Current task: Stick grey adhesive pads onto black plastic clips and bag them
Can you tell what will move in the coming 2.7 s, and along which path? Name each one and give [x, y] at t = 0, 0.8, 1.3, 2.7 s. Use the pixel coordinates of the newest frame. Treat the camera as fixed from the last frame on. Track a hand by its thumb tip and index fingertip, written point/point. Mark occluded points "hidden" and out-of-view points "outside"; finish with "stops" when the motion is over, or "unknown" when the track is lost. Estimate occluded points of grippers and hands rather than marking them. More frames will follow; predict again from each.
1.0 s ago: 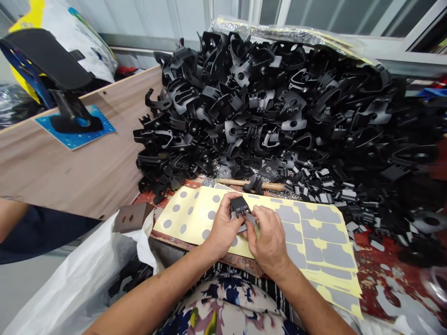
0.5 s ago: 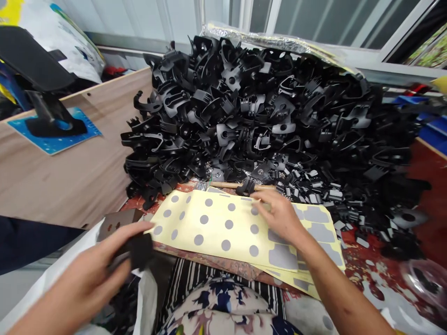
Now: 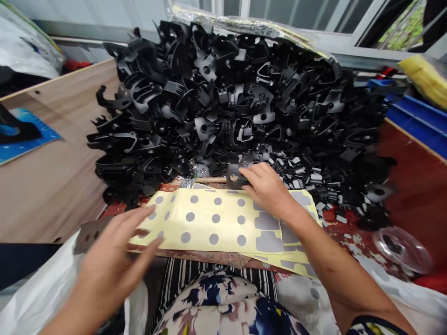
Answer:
black plastic clip: [236, 175] [281, 211] [283, 218] [274, 219]
grey adhesive pad: [269, 242] [269, 242] [288, 232] [279, 230]
right hand: [244, 186]/[236, 176] [289, 258]/[280, 259] [305, 230]/[310, 225] [291, 229]/[317, 213]

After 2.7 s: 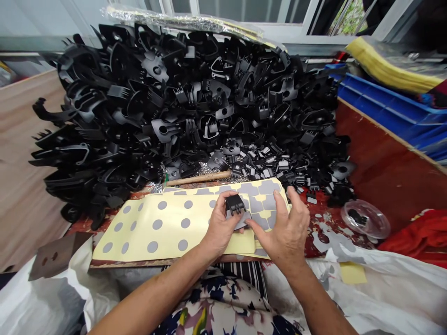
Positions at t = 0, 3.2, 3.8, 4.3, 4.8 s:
black plastic clip: hidden hidden [222, 168] [195, 194] [210, 187]
left hand: [247, 210]/[236, 196] [213, 223]/[223, 204] [188, 202]/[189, 178] [202, 190]/[197, 176] [216, 190]/[213, 175]
right hand: [252, 217]/[270, 197] [319, 189]/[312, 183] [221, 171]/[220, 167] [219, 215]/[214, 213] [206, 252]/[195, 252]

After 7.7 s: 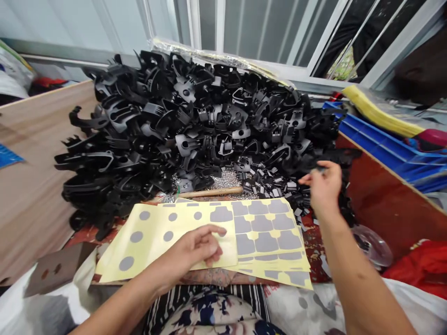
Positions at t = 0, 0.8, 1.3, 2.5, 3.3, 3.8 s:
black plastic clip: [318, 172] [221, 246] [228, 250] [201, 227] [201, 230] hidden
grey adhesive pad: [221, 214] [221, 214] [221, 214] [211, 233] [213, 236] hidden
left hand: [221, 241]/[225, 231] [214, 248]/[228, 225] [223, 251]/[229, 243] [195, 213]/[206, 208] [210, 228]/[203, 215] unknown
right hand: [314, 167]/[317, 160] [232, 215]/[227, 216] [223, 223]/[214, 218] [217, 224]/[219, 217] [215, 232]/[214, 219] [184, 265]/[180, 248]

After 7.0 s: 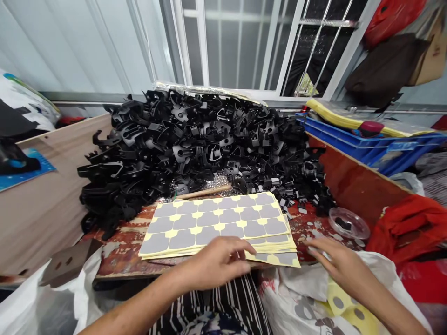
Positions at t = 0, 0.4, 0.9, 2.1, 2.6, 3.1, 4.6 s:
black plastic clip: hidden [246, 179] [187, 225] [197, 229] [197, 229] [196, 229] hidden
grey adhesive pad: [207, 234] [207, 234] [207, 234] [200, 237] [201, 236] [199, 236] hidden
left hand: [249, 271]/[258, 263] [197, 232]/[201, 224] [191, 222]/[187, 206] [188, 216]/[199, 212] [187, 215]/[197, 212] [187, 216]/[197, 212] [115, 269]/[120, 254]
right hand: [301, 238]/[290, 231] [248, 188]/[242, 189] [222, 231]/[214, 230] [213, 225]/[214, 224] [212, 224]/[213, 222] [211, 226]/[211, 225] [249, 163]/[246, 164]

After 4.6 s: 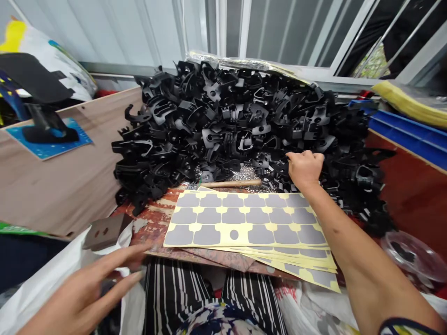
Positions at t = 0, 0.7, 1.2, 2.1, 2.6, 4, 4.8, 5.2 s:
black plastic clip: hidden [243, 238] [242, 284] [212, 204] [222, 216] [224, 224] hidden hidden
grey adhesive pad: [233, 216] [233, 216] [233, 216] [233, 216] [245, 233] [232, 233] hidden hidden
left hand: [147, 264]/[151, 245] [228, 222]/[232, 221] [232, 297]/[241, 258] [217, 206]/[210, 197] [221, 205]/[220, 198] [233, 221]/[223, 213] unknown
right hand: [289, 159]/[284, 159] [242, 239]/[234, 233] [246, 264]/[235, 254] [248, 221]/[241, 224] [254, 222]/[260, 218] [238, 230]/[236, 227] [282, 199]/[278, 197] [292, 180]/[296, 170]

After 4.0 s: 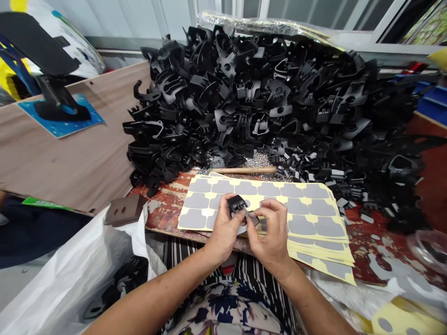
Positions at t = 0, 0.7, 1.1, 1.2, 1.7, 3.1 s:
black plastic clip: hidden hidden [322, 163] [304, 172] [228, 186] [232, 186]
grey adhesive pad: [246, 188] [246, 188] [246, 188] [246, 188] [246, 188] [235, 196]
right hand: [253, 218]/[252, 215] [302, 188]/[297, 187] [314, 169]/[320, 158] [295, 185]/[301, 168] [262, 193]/[254, 190] [247, 186]/[249, 183]

